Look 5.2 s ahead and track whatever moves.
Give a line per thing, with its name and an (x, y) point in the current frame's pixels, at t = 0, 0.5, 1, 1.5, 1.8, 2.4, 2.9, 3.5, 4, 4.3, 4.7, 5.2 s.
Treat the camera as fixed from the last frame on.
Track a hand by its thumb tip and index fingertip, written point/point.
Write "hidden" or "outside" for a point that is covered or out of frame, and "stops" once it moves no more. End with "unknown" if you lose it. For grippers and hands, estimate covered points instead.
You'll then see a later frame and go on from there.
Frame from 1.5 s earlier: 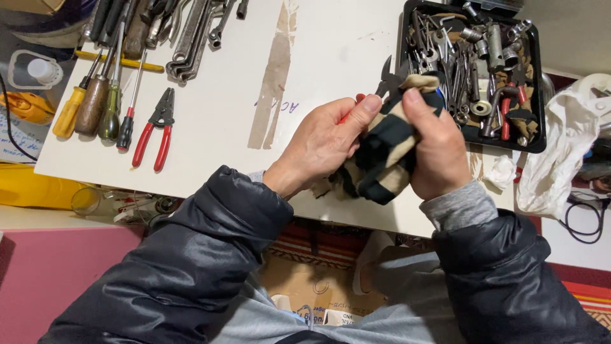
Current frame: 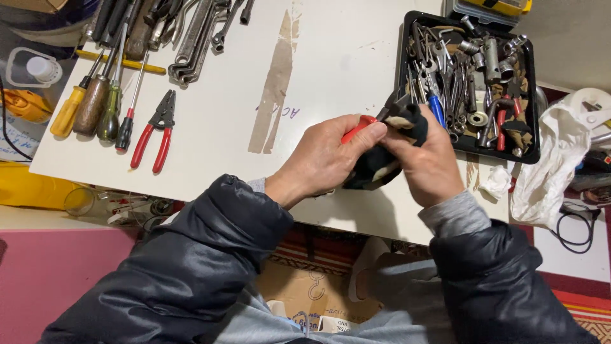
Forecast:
red-handled diagonal cutting pliers: (384, 114) (388, 97) (380, 80) (383, 78) (390, 71) (369, 60) (349, 48) (359, 47) (373, 50) (374, 50) (367, 59) (367, 37)
black and beige striped cloth: (380, 158) (389, 154) (380, 159) (393, 130) (391, 158) (378, 147) (364, 124) (359, 140) (383, 115) (371, 152) (388, 110) (368, 117)
left hand: (385, 120)/(367, 148) (373, 104)/(361, 141) (360, 87)/(357, 129) (366, 91)/(362, 133) (363, 86)/(363, 126) (370, 80)/(357, 113) (341, 59)/(346, 96) (345, 52)/(351, 92) (363, 56)/(364, 99) (354, 53)/(364, 90) (357, 66)/(359, 104) (358, 49)/(353, 88)
right hand: (376, 133)/(388, 117) (433, 92)/(404, 105) (385, 121)/(380, 111) (386, 118)/(404, 105) (408, 107)/(399, 112) (380, 97)/(378, 87) (370, 71)/(362, 85) (382, 70)/(355, 82) (376, 99)/(388, 84) (400, 89)/(382, 94) (372, 104)/(383, 90) (381, 50)/(364, 89)

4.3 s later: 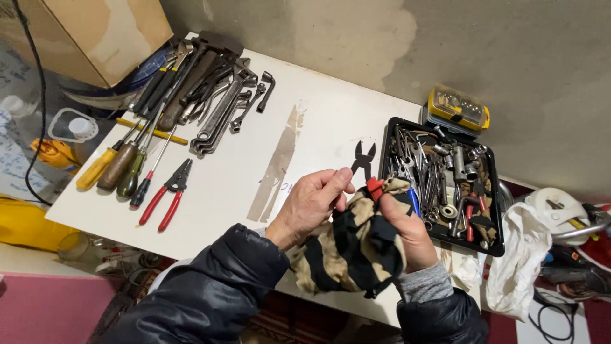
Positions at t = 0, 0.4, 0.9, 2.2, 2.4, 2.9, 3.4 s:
red-handled diagonal cutting pliers: (363, 163) (358, 168) (358, 154) (357, 157) (360, 162) (345, 153) (357, 161)
black and beige striped cloth: (356, 241) (372, 205) (354, 220) (358, 213) (366, 215) (351, 203) (351, 223)
left hand: (347, 165)/(354, 190) (350, 172)/(349, 198) (351, 163)/(345, 187) (356, 167)/(357, 179) (360, 174)/(355, 188) (351, 165)/(346, 175) (361, 170)/(353, 186)
right hand: (381, 195)/(368, 195) (360, 199)/(369, 189) (366, 174)/(352, 198) (360, 191)/(364, 177) (392, 184)/(379, 181) (396, 205)/(370, 170) (358, 204)/(375, 173)

